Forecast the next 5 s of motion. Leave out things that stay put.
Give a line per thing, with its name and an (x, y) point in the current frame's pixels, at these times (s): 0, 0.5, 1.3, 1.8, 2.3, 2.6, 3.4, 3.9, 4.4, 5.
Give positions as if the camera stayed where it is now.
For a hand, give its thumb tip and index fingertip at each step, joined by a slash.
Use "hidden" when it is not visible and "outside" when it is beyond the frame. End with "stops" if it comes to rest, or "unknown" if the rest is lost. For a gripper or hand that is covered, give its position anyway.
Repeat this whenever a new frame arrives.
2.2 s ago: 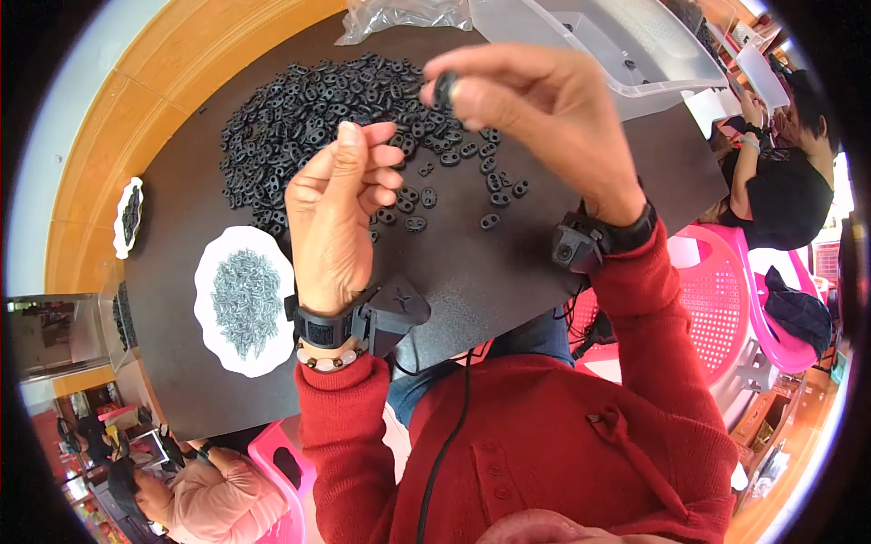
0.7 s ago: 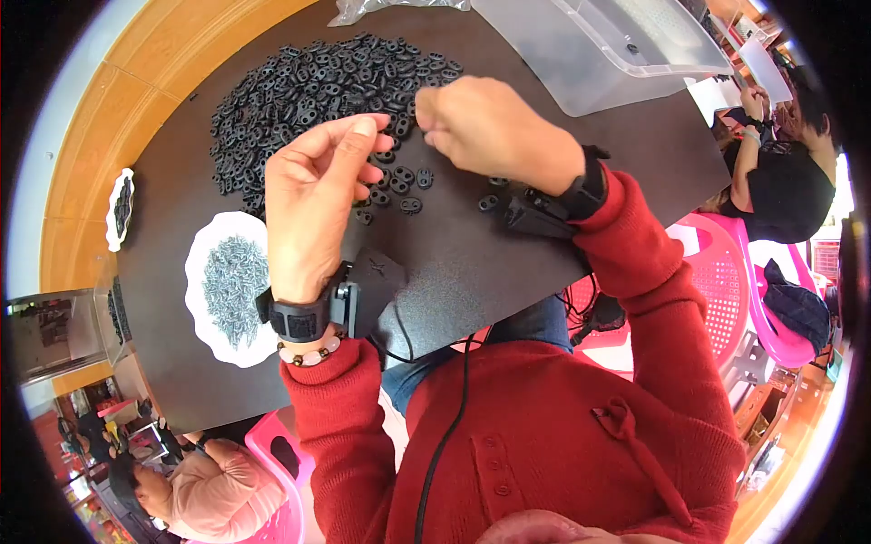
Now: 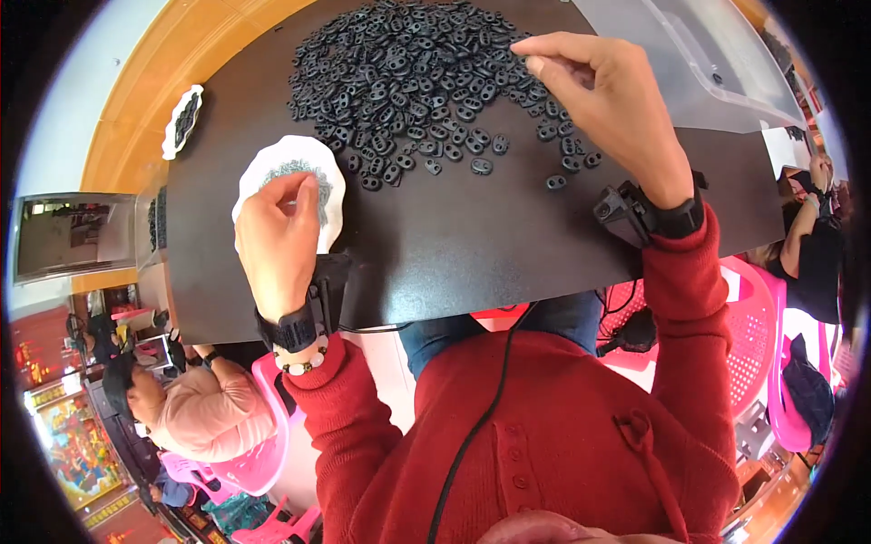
small metal spring: hidden hidden hidden (269, 208) (335, 187) (369, 181) hidden hidden (488, 86) (479, 56)
left hand: (310, 198)/(307, 196) (301, 234)/(292, 234) (290, 222)/(283, 230) (256, 225)/(267, 227) (311, 222)/(330, 205) (353, 205)/(365, 188) (291, 226)/(311, 223) (263, 250)/(264, 248) (461, 117)/(480, 115) (451, 72)/(471, 75)
right hand: (539, 76)/(529, 62) (533, 100)/(530, 91) (528, 105)/(531, 97) (514, 112)/(512, 103) (390, 208)/(380, 195) (390, 208)/(383, 191) (434, 177)/(439, 176) (433, 173)/(436, 171) (496, 103)/(491, 99) (496, 74)/(492, 71)

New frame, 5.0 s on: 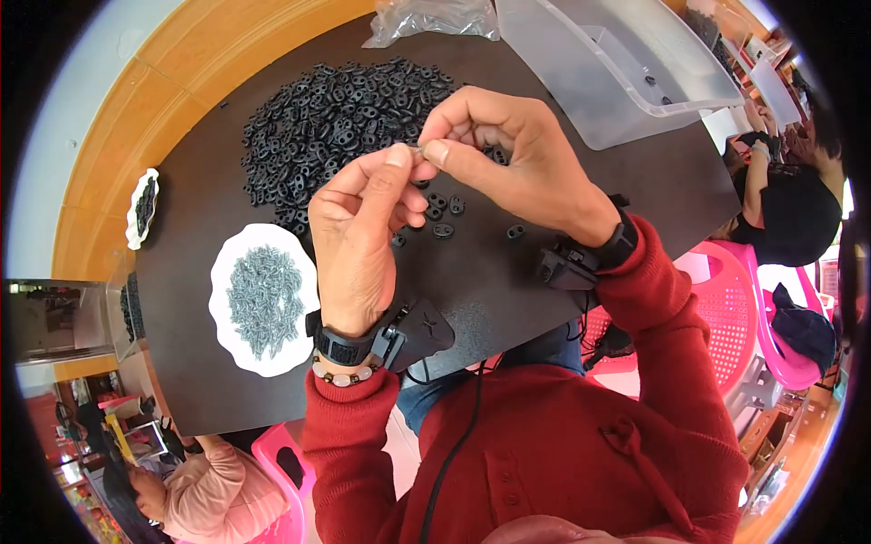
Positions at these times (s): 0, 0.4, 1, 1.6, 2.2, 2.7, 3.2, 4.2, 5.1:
small metal spring: (415, 148) (405, 157) (420, 159) (423, 158) (423, 161) (426, 163) (424, 163) (429, 160) (420, 164)
left hand: (392, 172)/(411, 168) (384, 177)/(397, 174) (400, 176)/(407, 175) (403, 176)/(409, 178) (406, 178)/(411, 179) stops
right hand: (433, 164)/(429, 160) (432, 162)/(411, 146) (444, 159)/(440, 147) (444, 159)/(441, 146) (441, 162)/(439, 152) (444, 161)/(442, 152) (444, 163)/(441, 156) (448, 162)/(443, 156) (437, 169)/(430, 159)

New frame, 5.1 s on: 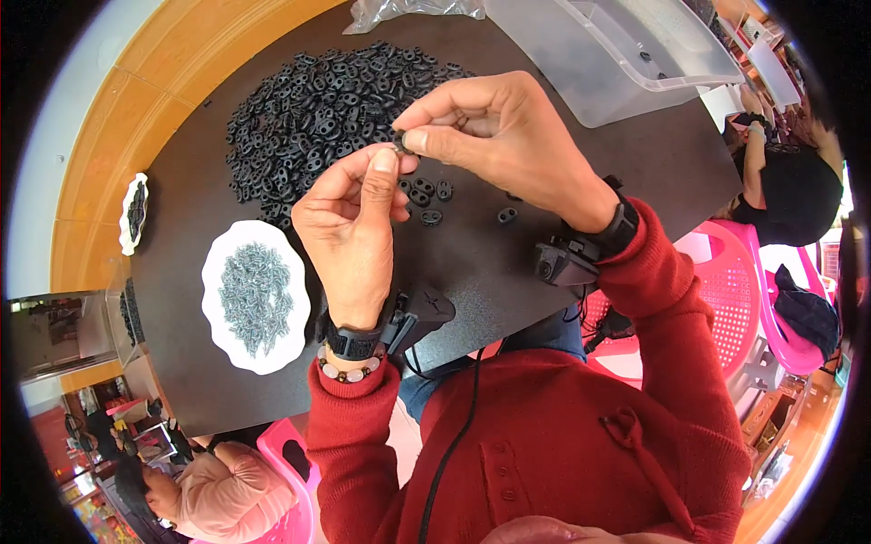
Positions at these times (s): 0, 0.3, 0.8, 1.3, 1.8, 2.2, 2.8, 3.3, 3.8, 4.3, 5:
black cord lock plunger insert: (401, 140) (408, 142) (408, 141) (407, 145) (406, 151) (411, 136) (408, 145) (409, 151) (453, 77) (451, 83) (421, 111)
small metal spring: (395, 148) (395, 146) (400, 145) (402, 148) (401, 155) (399, 145) (402, 149) (417, 116) (435, 81) (435, 91) (407, 116)
black oval cord lock housing: hidden hidden hidden hidden hidden hidden hidden hidden hidden (417, 188) (395, 187)
left hand: (382, 168)/(392, 162) (375, 166)/(396, 162) (382, 167)/(397, 163) (390, 168)/(399, 165) (395, 173)/(402, 171) (358, 165)/(393, 159) (382, 169)/(398, 167) (389, 170)/(398, 166) (405, 191)/(409, 182) (422, 209)/(411, 192) (399, 203)/(388, 192)
right hand: (413, 153)/(406, 143) (417, 148)/(415, 150) (413, 155)/(422, 158) (415, 155)/(424, 156) (417, 163)/(424, 163) (416, 148)/(421, 158) (413, 151)/(418, 159) (414, 156)/(417, 164) (409, 73)/(391, 84) (458, 96)/(450, 111) (425, 120)/(424, 130)

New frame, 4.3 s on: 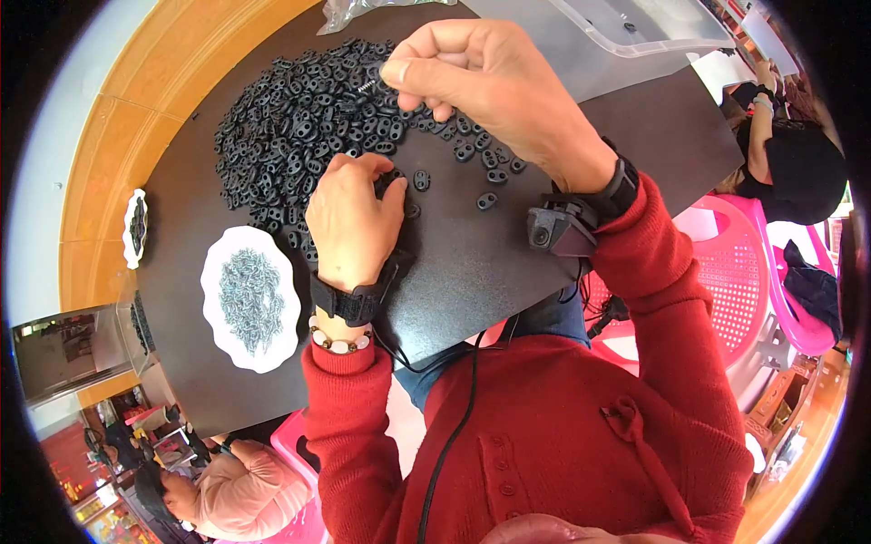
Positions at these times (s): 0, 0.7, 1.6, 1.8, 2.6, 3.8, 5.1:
black cord lock plunger insert: (381, 75) (360, 107) (352, 114) (350, 115) (352, 113) (356, 126) (352, 134)
small metal spring: (366, 86) (347, 115) (340, 125) (339, 124) (338, 123) (346, 133) hidden
black oval cord lock housing: (385, 181) (363, 183) (334, 146) (338, 148) (318, 141) (337, 143) (342, 144)
left hand: (392, 201)/(380, 186) (369, 197)/(357, 188) (304, 163)/(346, 153) (300, 162)/(341, 151) (297, 168)/(315, 141) (316, 165)/(329, 139) (320, 167)/(329, 146)
right hand: (386, 88)/(387, 103) (362, 116)/(368, 125) (356, 128)/(365, 136) (354, 128)/(363, 137) (357, 124)/(363, 133) (365, 137)/(370, 137) (355, 148)/(368, 151)

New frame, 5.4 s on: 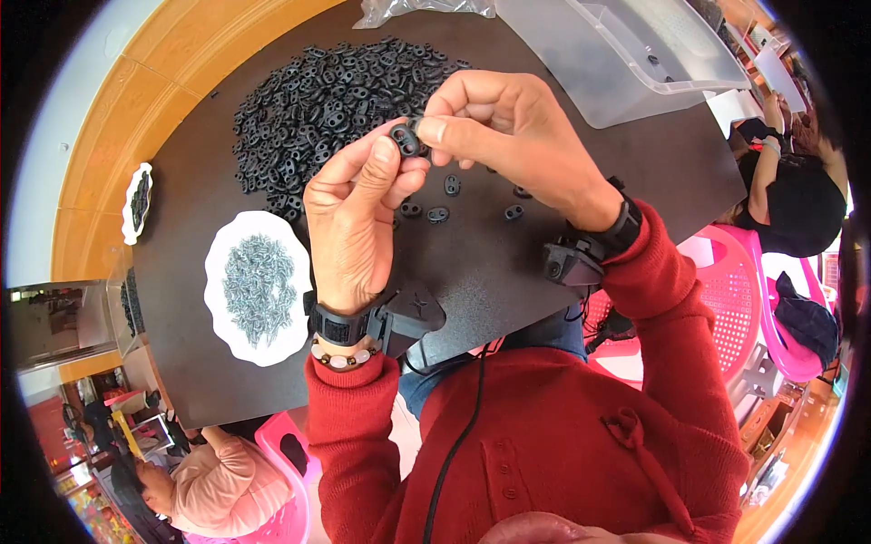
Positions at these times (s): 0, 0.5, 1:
right hand: (420, 145)/(427, 151) (424, 170)/(379, 136) (422, 147)/(409, 132)

